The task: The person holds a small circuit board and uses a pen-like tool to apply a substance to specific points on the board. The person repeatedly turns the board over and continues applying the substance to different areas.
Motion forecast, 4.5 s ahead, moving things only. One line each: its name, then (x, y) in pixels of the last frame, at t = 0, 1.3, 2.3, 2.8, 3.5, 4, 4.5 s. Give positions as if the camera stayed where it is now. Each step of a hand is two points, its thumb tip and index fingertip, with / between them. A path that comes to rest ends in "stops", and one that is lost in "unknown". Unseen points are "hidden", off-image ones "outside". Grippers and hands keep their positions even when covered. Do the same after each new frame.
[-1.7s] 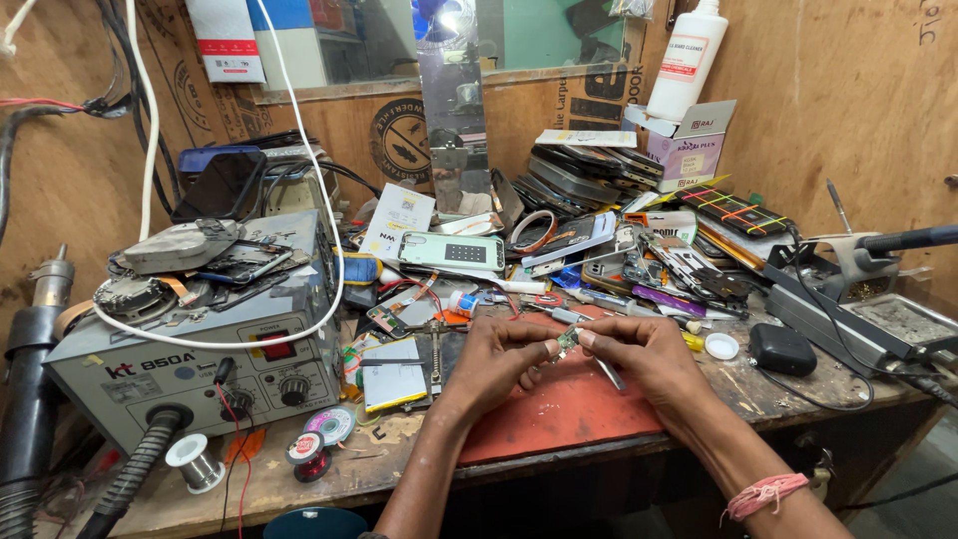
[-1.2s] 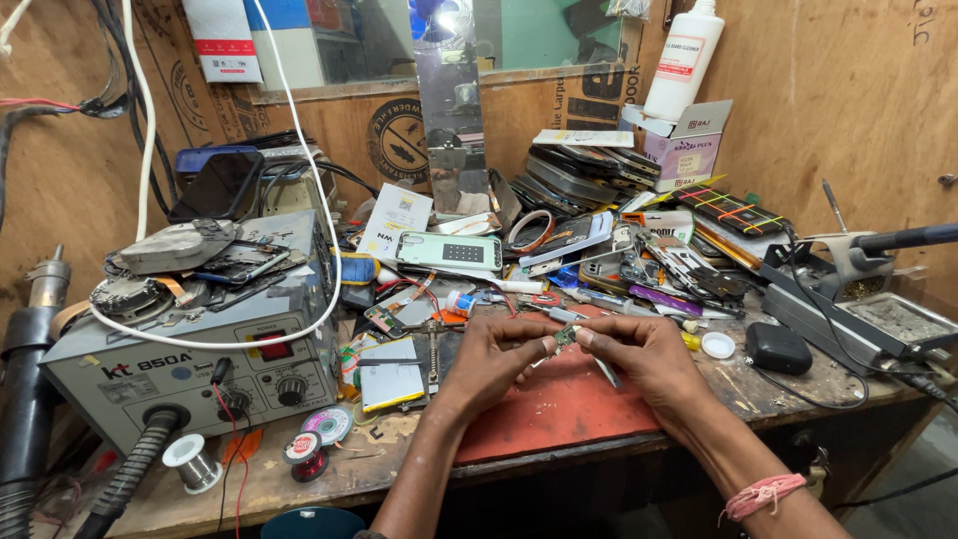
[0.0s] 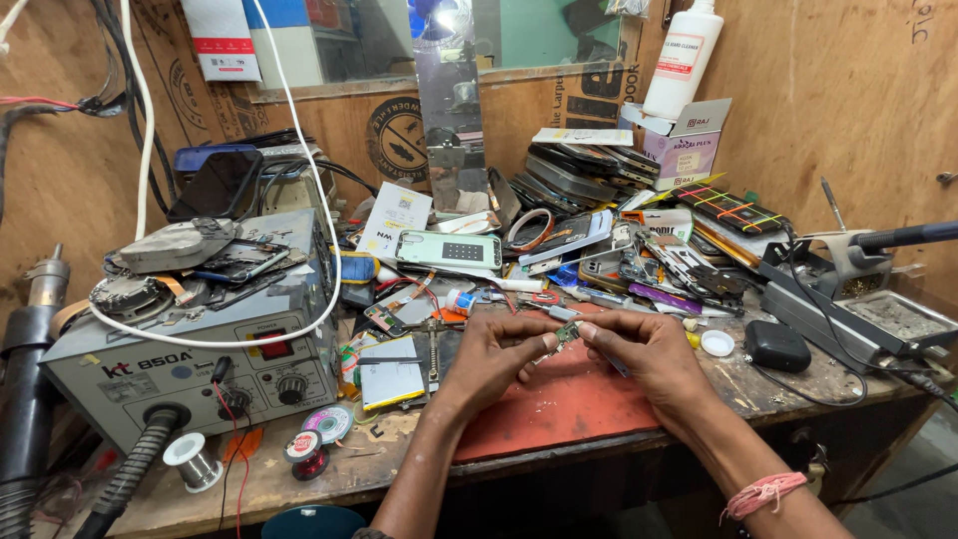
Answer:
small green circuit board: (564, 335) (558, 334) (559, 334) (549, 340) (547, 349) (523, 344) (512, 338)
left hand: (555, 338)/(563, 332) (546, 335)/(555, 326) (544, 334)/(555, 326) (548, 340)/(554, 341) (547, 347)/(555, 347) (522, 318)/(533, 299) (536, 334)/(548, 337)
right hand: (586, 333)/(575, 321) (582, 336)/(571, 332) (583, 333)/(571, 317) (578, 339)/(567, 336) (586, 332)/(573, 324) (591, 324)/(586, 302) (575, 338)/(570, 327)

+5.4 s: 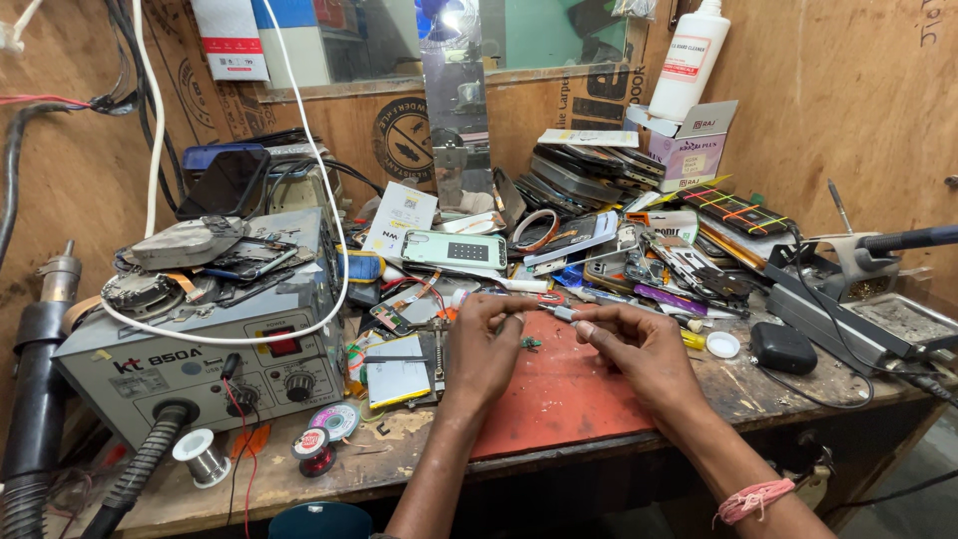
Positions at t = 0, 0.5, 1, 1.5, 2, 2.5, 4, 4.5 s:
small green circuit board: (527, 343) (533, 336) (531, 334) (523, 321) (536, 321) (543, 329) (551, 333) (553, 337)
left hand: (519, 314)/(531, 302) (524, 327)/(531, 321) (520, 319)/(525, 318) (507, 314)/(514, 309) (524, 314)/(534, 310) (532, 322)/(539, 319) (529, 321)/(552, 310) (562, 345)/(560, 328)

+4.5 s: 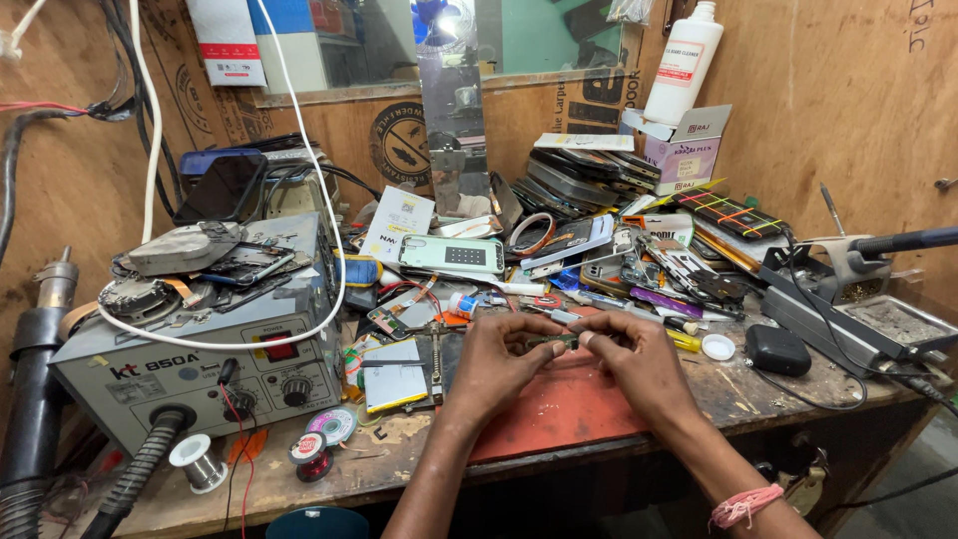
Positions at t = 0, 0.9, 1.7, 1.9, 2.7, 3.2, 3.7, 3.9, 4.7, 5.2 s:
small green circuit board: (551, 340) (551, 334) (551, 337) (550, 338) (543, 337) (545, 340) (551, 346) (551, 344) (531, 335) (543, 337)
left hand: (559, 348)/(557, 332) (541, 333)/(547, 324) (546, 331)/(549, 326) (557, 337)/(554, 330) (551, 333)/(555, 329) (551, 339)/(553, 334) (553, 341)/(553, 337) (553, 340)/(555, 336) (541, 330)/(539, 322) (548, 333)/(552, 327)
right hand: (586, 338)/(578, 329) (593, 333)/(592, 329) (580, 338)/(577, 331) (576, 342)/(572, 339) (576, 341)/(572, 335) (576, 347)/(575, 338) (574, 353)/(571, 345) (576, 348)/(571, 344) (575, 344)/(577, 334) (569, 343)/(566, 334)

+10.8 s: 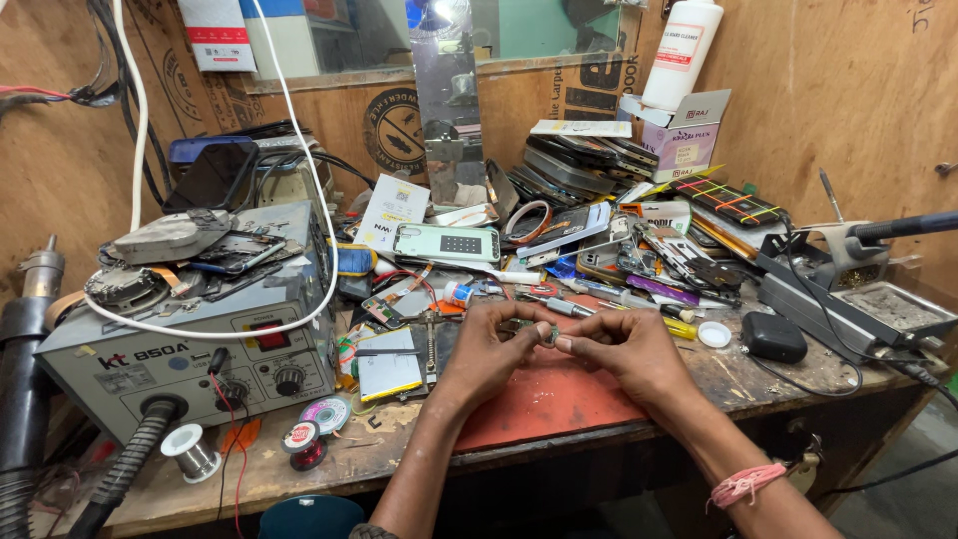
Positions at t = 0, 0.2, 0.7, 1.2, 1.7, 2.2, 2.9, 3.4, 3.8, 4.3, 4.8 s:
small green circuit board: (545, 332) (546, 336) (546, 328) (546, 331) (545, 332) (539, 323) (544, 314) (530, 317) (534, 309) (524, 344) (529, 345)
left hand: (548, 328)/(551, 327) (547, 332)/(549, 333) (546, 324)/(550, 323) (549, 324)/(552, 322) (550, 326)/(553, 323) (525, 294)/(549, 314) (535, 318)/(541, 297) (526, 316)/(538, 311) (531, 326)/(532, 310) (513, 309)/(519, 303) (503, 318)/(523, 309)
right hand: (566, 342)/(564, 341) (566, 349)/(564, 348) (567, 341)/(564, 339) (566, 334)/(565, 334) (568, 329)/(569, 330) (574, 324)/(575, 327) (574, 327)/(572, 323) (585, 325)/(586, 319) (582, 329)/(583, 319) (576, 338)/(573, 326) (615, 305)/(626, 293)

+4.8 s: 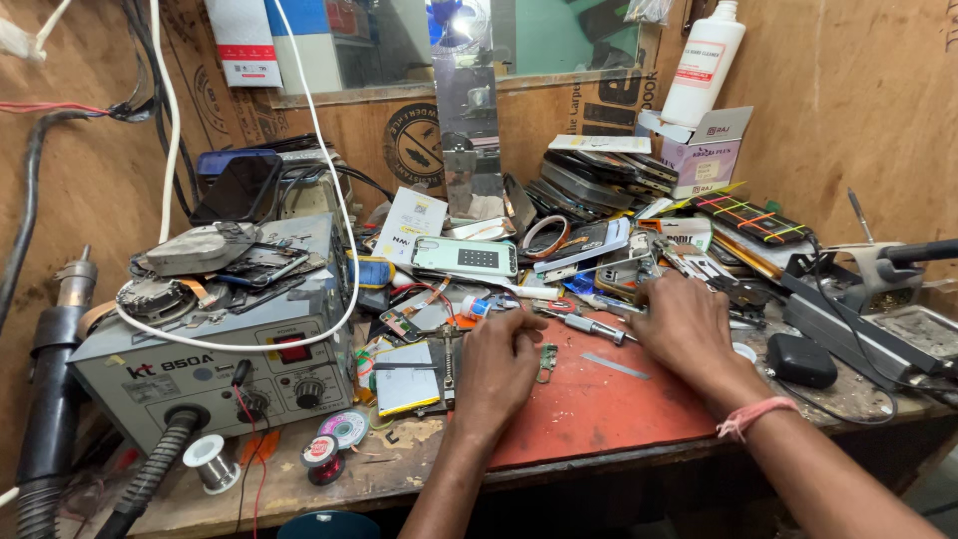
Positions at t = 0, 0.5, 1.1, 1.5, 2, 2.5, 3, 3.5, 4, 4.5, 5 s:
flux syringe with yellow and black label: (632, 310) (626, 268) (620, 296) (611, 308) (598, 315) stops
left hand: (521, 334)/(540, 325) (529, 351)/(543, 348) (524, 332)/(534, 325) (532, 339)/(541, 332) (539, 343)/(552, 330) (545, 363)/(561, 322) (534, 371)/(554, 325) stops
right hand: (632, 322)/(643, 310) (641, 280)/(656, 278) (647, 292)/(655, 273) (629, 295)/(656, 263) (613, 298)/(635, 266) (613, 298)/(632, 256) stops

